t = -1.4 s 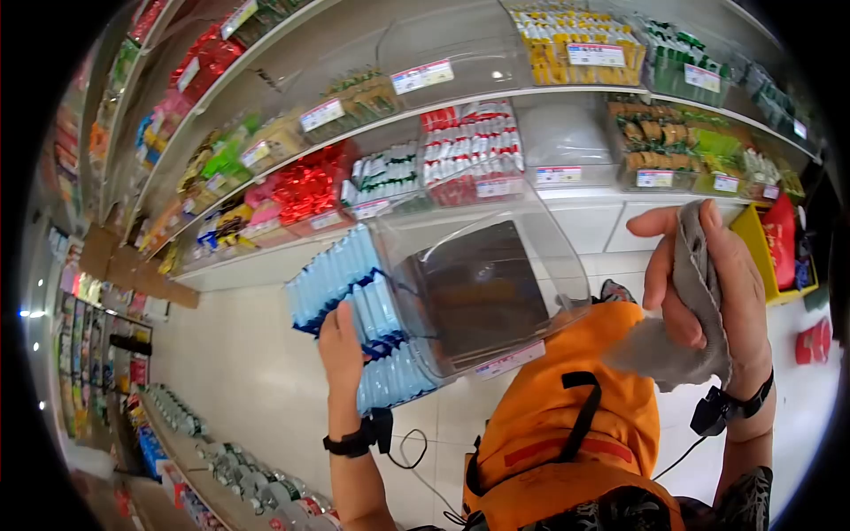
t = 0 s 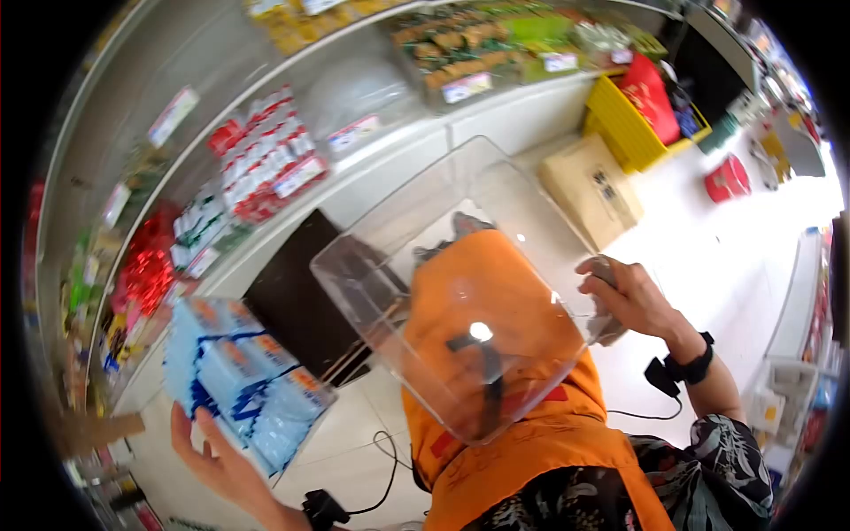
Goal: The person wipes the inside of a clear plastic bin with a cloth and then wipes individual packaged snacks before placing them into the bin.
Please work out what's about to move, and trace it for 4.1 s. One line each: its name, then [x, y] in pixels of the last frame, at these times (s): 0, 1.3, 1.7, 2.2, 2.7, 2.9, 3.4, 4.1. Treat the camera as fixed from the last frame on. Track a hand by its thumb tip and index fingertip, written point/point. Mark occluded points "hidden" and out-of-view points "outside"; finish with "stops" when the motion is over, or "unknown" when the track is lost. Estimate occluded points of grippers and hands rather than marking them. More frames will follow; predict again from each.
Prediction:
grey cloth: [606, 303] [714, 272] [665, 325] [619, 415] [657, 355] [662, 344] [669, 315] [547, 184]
left hand: [199, 418]/[181, 407] [405, 461]/[410, 470] [444, 447]/[445, 454] [458, 433]/[458, 437] [444, 454]/[444, 456] [440, 458]/[439, 458] [432, 459]/[432, 458] [343, 368]/[335, 339]
right hand: [594, 284]/[587, 275] [738, 159]/[692, 176] [652, 388]/[649, 362] [613, 438]/[611, 429] [649, 405]/[652, 402] [656, 394]/[657, 391] [677, 360]/[680, 358] [460, 31]/[418, 79]

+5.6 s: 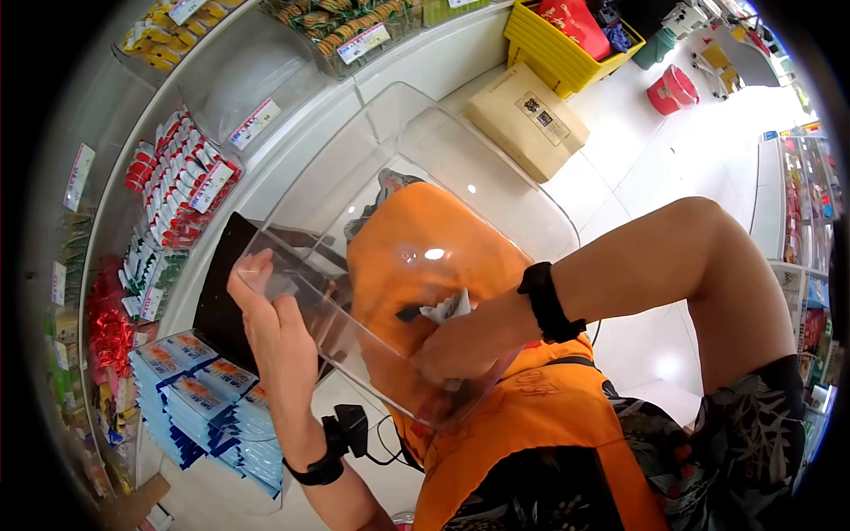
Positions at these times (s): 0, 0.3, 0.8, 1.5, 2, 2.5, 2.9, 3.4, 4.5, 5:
empty clear plastic bin: [412, 255] [425, 272] [445, 229] [419, 241] [442, 224] [454, 227] [446, 231] [454, 229] [470, 228] [498, 225]
grey cloth: [449, 319] [485, 235] [432, 307] [437, 287] [404, 199] [484, 190] [447, 240] [437, 245] [522, 240] [524, 243]
left hand: [280, 299]/[256, 254] [293, 283]/[267, 246] [298, 274]/[274, 258] [305, 241]/[283, 226] [330, 255]/[312, 230] [342, 263]/[321, 229] [335, 269]/[318, 236] [343, 261]/[321, 227] [364, 240]/[337, 210] [362, 248]/[350, 262]
right hand: [462, 375]/[455, 374] [510, 301]/[501, 307] [441, 306]/[417, 310] [449, 333]/[409, 324] [419, 230]/[401, 208] [481, 223]/[476, 190] [444, 304]/[397, 289] [438, 309]/[412, 314] [540, 248]/[540, 236] [532, 294]/[527, 242]

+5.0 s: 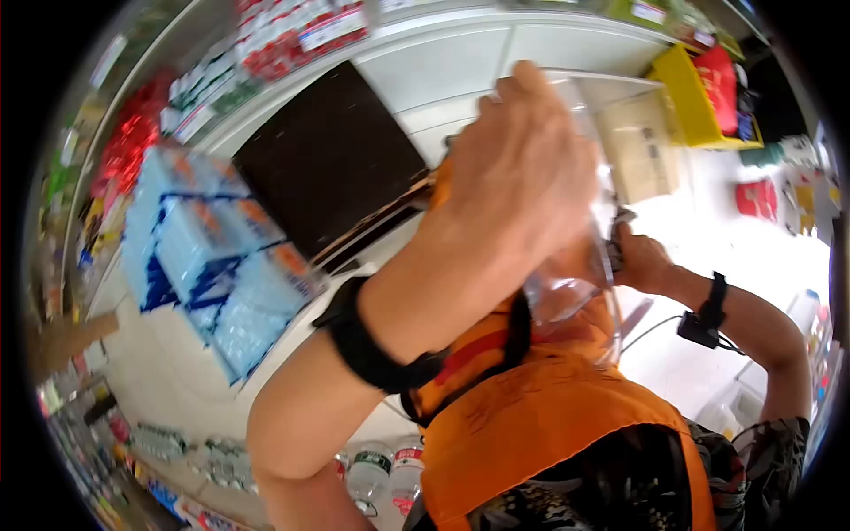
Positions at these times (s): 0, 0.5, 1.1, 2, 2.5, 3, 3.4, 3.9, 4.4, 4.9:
empty clear plastic bin: [598, 212] [612, 194] [614, 188] [611, 190] [625, 180] [630, 182] [627, 186] [619, 186] [629, 189] [616, 179]
grey cloth: [619, 239] [627, 211] [781, 222] [550, 282] [648, 214] [600, 118] [544, 232] [761, 200] [682, 205] [657, 190]
left hand: [552, 141]/[527, 148] [575, 119]/[541, 85] [555, 121]/[541, 92] [567, 122]/[548, 86] [570, 122]/[548, 90] [575, 131]/[542, 87] [548, 136]/[515, 93] [531, 139]/[499, 96] [553, 145]/[521, 98] [541, 145]/[511, 100]
right hand: [605, 288]/[620, 240] [623, 238]/[610, 221] [788, 234]/[782, 220] [578, 326]/[561, 316] [639, 246]/[642, 242] [600, 160]/[597, 127] [551, 228]/[524, 209] [772, 199]/[762, 195] [644, 199]/[646, 192] [622, 182]/[624, 184]

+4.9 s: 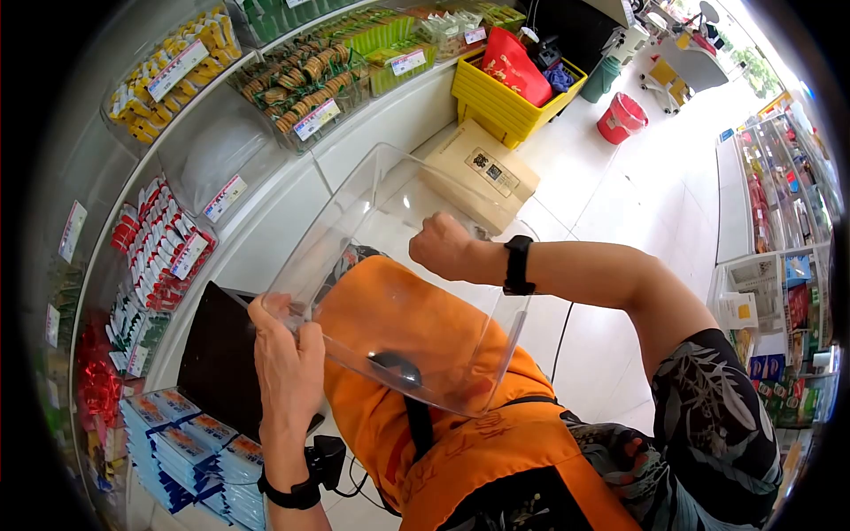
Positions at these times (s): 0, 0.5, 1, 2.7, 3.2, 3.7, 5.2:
empty clear plastic bin: [401, 279] [423, 290] [425, 266] hidden hidden [220, 334] [220, 334]
grey cloth: [471, 235] [595, 203] [526, 236] hidden hidden [545, 493] [528, 156]
clear bin of blue snack packets: [193, 454] [193, 454] [193, 454] [193, 454] [236, 498] outside [441, 165]
left hand: [302, 326]/[278, 301] [301, 325]/[278, 306] [289, 348]/[250, 328] unknown
right hand: [437, 255]/[439, 254] [574, 164]/[588, 177] [481, 217]/[478, 222] unknown

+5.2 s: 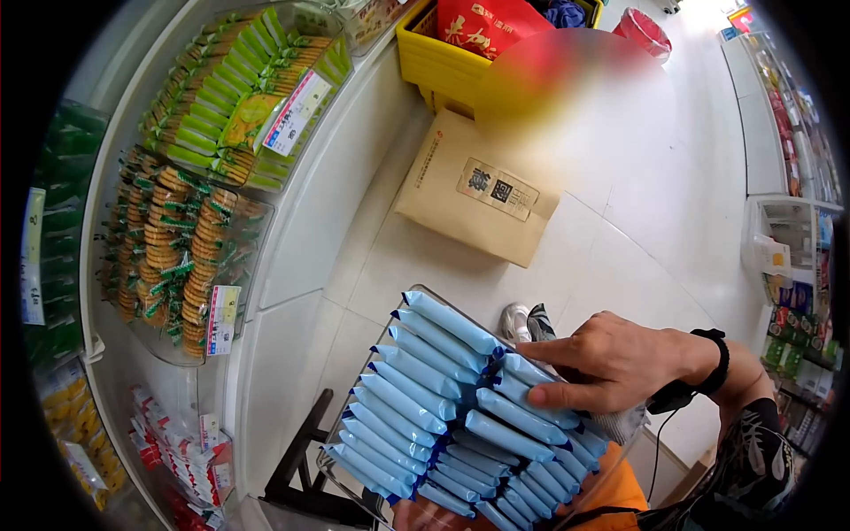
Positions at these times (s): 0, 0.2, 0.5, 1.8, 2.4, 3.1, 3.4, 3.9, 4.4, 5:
grey cloth: [618, 422] [619, 442] [648, 481] hidden hidden hidden hidden hidden [756, 92] [564, 215]
clear bin of blue snack packets: [458, 418] [450, 439] [461, 475] hidden hidden hidden hidden hidden hidden hidden
left hand: [430, 524]/[403, 500] outside/[401, 519] outside unknown
right hand: [541, 399]/[531, 363] [531, 419]/[523, 375] [573, 466]/[554, 409] unknown

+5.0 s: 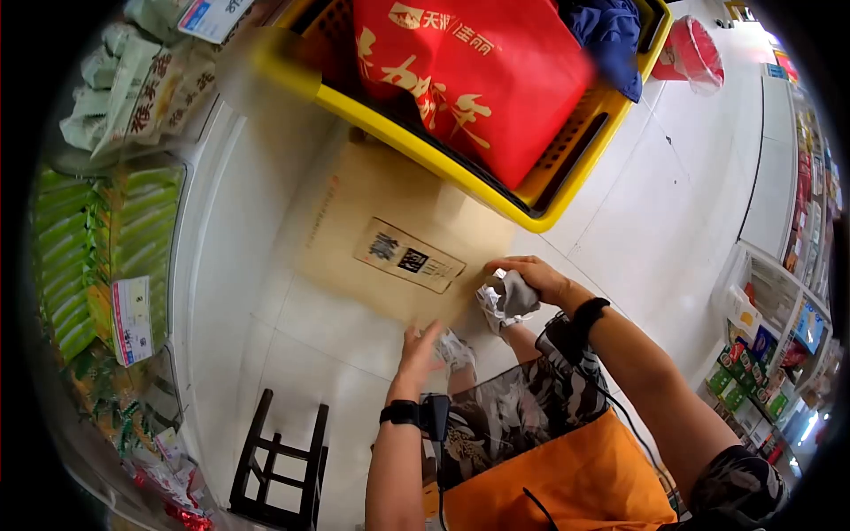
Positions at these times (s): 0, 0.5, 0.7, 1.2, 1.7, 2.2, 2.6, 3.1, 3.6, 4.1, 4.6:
grey cloth: [510, 295] [414, 394] [225, 336] [602, 400] hidden hidden hidden hidden hidden hidden hidden
brown paper bag: [398, 242] [321, 258] [270, 265] [346, 216] [317, 254] stops
left hand: [436, 324]/[414, 323] [412, 394]/[355, 352] [286, 340]/[281, 318] [261, 276]/[248, 270] [220, 366]/[192, 341] unknown
right hand: [501, 269]/[487, 272] [387, 288]/[328, 294] [163, 177]/[194, 129] [608, 325]/[571, 287] unknown

